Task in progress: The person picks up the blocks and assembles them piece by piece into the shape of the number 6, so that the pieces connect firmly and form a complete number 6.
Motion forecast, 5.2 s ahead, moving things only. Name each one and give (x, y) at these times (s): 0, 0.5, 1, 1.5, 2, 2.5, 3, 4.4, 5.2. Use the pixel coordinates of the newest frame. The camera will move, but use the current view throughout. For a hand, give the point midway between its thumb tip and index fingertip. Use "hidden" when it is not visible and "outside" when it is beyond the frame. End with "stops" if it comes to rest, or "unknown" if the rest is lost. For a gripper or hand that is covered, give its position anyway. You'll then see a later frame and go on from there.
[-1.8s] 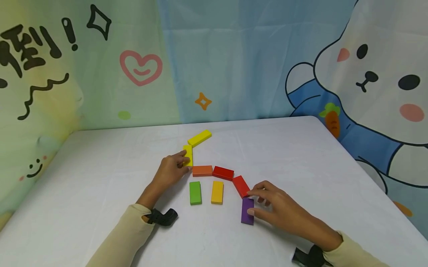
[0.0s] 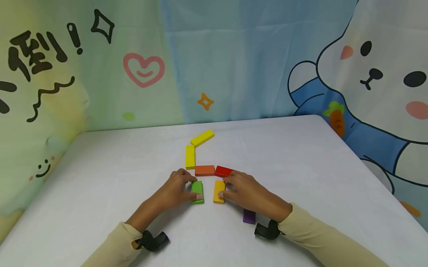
green block: (197, 192) (196, 190) (191, 186) (186, 183) (187, 181) (189, 179) stops
golden yellow block: (219, 192) (218, 191) (217, 189) (214, 190) (208, 191) (205, 195) (201, 198) (198, 199) (198, 199)
left hand: (206, 187) (202, 181) (196, 175) (191, 171) (191, 169) (193, 168) (194, 168) (199, 181) (201, 186)
right hand: (225, 187) (220, 188) (218, 187) (218, 186) (211, 187) (208, 192) (205, 194) (205, 196) (204, 197)

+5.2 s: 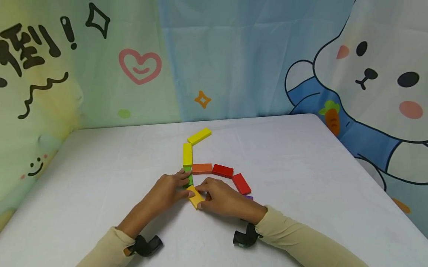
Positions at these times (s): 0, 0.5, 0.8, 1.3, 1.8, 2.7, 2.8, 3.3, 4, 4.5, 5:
purple block: (249, 199) (249, 199) (249, 199) (249, 199) (249, 199) (247, 208) (247, 208) (247, 209) (247, 213) (245, 213) (241, 208)
right hand: (202, 196) (208, 191) (227, 193) (245, 200) (250, 202) (251, 203) (251, 203) (252, 204) (250, 209) (249, 210) (245, 207)

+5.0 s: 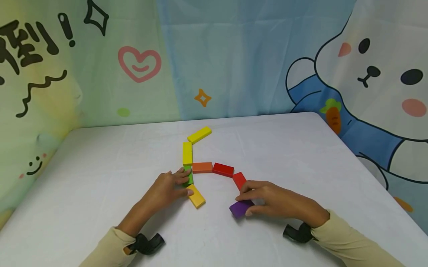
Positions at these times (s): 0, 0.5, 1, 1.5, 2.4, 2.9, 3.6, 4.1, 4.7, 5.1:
purple block: (242, 208) (232, 207) (225, 208) (220, 206) stops
right hand: (245, 207) (236, 205) (230, 208) (224, 206) (220, 207) (223, 197) (246, 183) (245, 183) stops

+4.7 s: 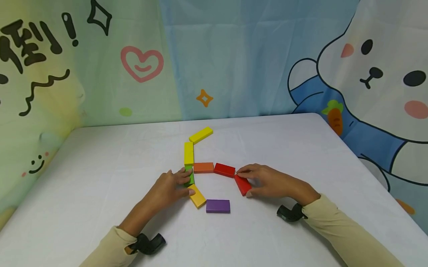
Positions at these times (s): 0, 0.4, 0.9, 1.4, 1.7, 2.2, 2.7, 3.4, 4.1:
red block: (243, 185) (242, 186) (238, 188) (236, 189) stops
right hand: (246, 184) (244, 185) (241, 188) (239, 189) (238, 189) (238, 183) (237, 167) (232, 170) (232, 171)

